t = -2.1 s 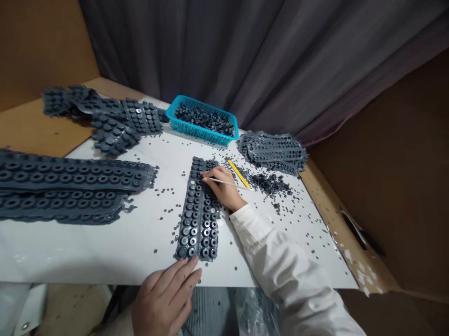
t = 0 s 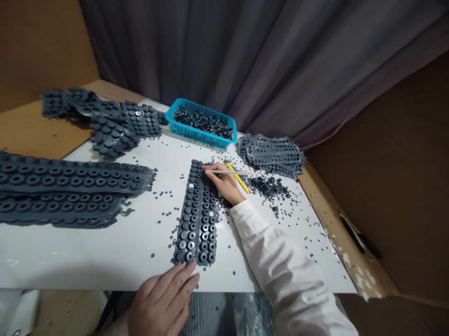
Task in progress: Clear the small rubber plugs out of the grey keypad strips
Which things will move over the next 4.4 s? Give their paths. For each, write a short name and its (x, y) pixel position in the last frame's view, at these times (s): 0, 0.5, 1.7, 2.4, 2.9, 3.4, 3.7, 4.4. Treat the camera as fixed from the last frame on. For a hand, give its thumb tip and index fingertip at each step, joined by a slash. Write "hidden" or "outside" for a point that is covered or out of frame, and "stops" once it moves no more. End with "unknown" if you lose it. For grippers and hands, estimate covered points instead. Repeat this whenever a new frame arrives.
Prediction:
thin white stick tool: (229, 173) (228, 174) (225, 165) (223, 165) (225, 162) (221, 161) (220, 159) (220, 167)
right hand: (206, 171)/(207, 173) (204, 167)/(203, 168) (203, 164)/(203, 166) (203, 165)/(204, 167) (206, 155)/(206, 159) (197, 160)/(197, 163) (201, 154)/(200, 158) (197, 165)/(197, 168)

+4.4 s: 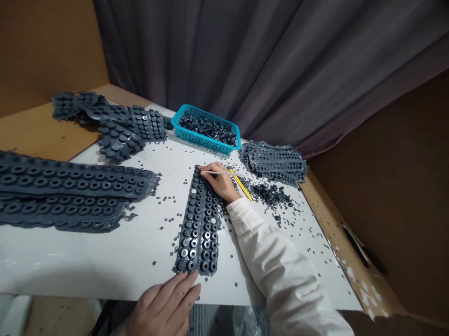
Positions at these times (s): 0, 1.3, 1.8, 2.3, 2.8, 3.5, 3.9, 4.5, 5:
thin white stick tool: (224, 174) (225, 179) (226, 176) (224, 180) (230, 176) (226, 178) (227, 186) (229, 183) (226, 187)
right hand: (201, 171)/(201, 173) (199, 176)/(198, 177) (201, 175)/(201, 177) (203, 172)/(201, 172) (206, 173)/(205, 176) (204, 171)/(202, 171) (199, 186)/(199, 188) (203, 178)/(201, 180) (199, 187)/(199, 189)

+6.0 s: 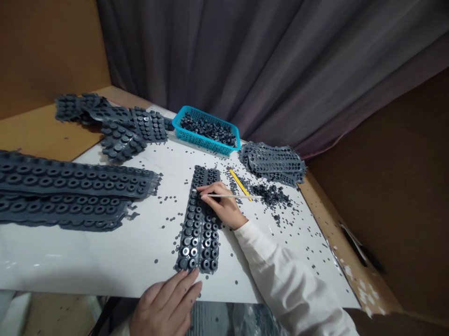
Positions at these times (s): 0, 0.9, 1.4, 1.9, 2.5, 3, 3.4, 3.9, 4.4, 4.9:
thin white stick tool: (231, 196) (231, 204) (227, 219) (234, 201) (229, 212) (237, 203) (233, 222) (224, 234) (231, 230) (230, 222)
right hand: (202, 195)/(202, 197) (201, 205)/(201, 207) (200, 202)/(198, 205) (203, 198)/(202, 200) (198, 207)/(197, 209) (206, 197)/(204, 199) (199, 215)/(198, 216) (196, 213)/(196, 213) (198, 223)/(197, 224) (203, 205)/(202, 208)

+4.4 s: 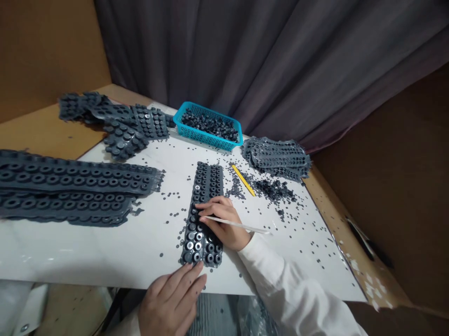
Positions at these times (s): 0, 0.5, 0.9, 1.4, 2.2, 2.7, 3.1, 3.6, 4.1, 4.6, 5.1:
thin white stick tool: (235, 225) (234, 217) (236, 232) (236, 240) (232, 245) (241, 238) (233, 255) (241, 254) (237, 251) (243, 267) (244, 273)
right hand: (202, 218)/(201, 219) (207, 201)/(206, 203) (199, 227)/(199, 228) (199, 221)/(200, 223) (198, 223)/(198, 225) (200, 233)/(199, 233) (201, 227)/(200, 230) (199, 248)/(200, 246) (206, 225)/(204, 228) (197, 260)/(198, 259) (199, 258)/(200, 257)

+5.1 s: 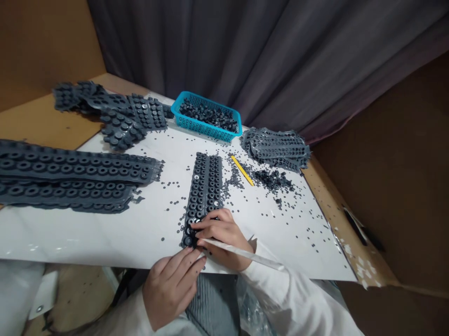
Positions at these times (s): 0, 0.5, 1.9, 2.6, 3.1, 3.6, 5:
thin white stick tool: (241, 253) (238, 271) (238, 265) (235, 296) (250, 265) (239, 263) (240, 252)
right hand: (198, 241)/(200, 240) (197, 232)/(195, 232) (195, 256)/(194, 252) (194, 252)/(194, 249) (209, 242)/(204, 242) (196, 256)/(195, 254) (197, 253)/(198, 251)

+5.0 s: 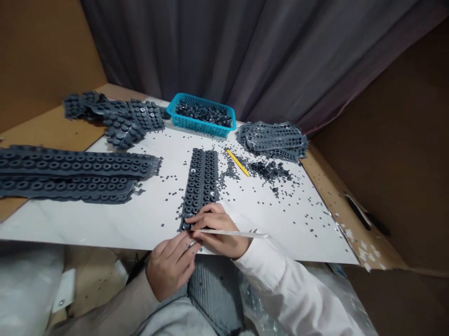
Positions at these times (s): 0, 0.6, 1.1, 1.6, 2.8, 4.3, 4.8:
thin white stick tool: (232, 233) (230, 239) (237, 276) (236, 225) (236, 232) (241, 233) (235, 235)
left hand: (192, 252)/(201, 243) (193, 251)/(201, 243) (192, 250)/(199, 245) (179, 234)/(181, 227) (180, 226)/(181, 228) stops
right hand: (192, 234)/(194, 233) (191, 236)/(192, 235) (195, 228)/(193, 228) (196, 227)/(197, 227) (195, 232)/(194, 231) (200, 221)/(197, 223) (193, 231)/(194, 232)

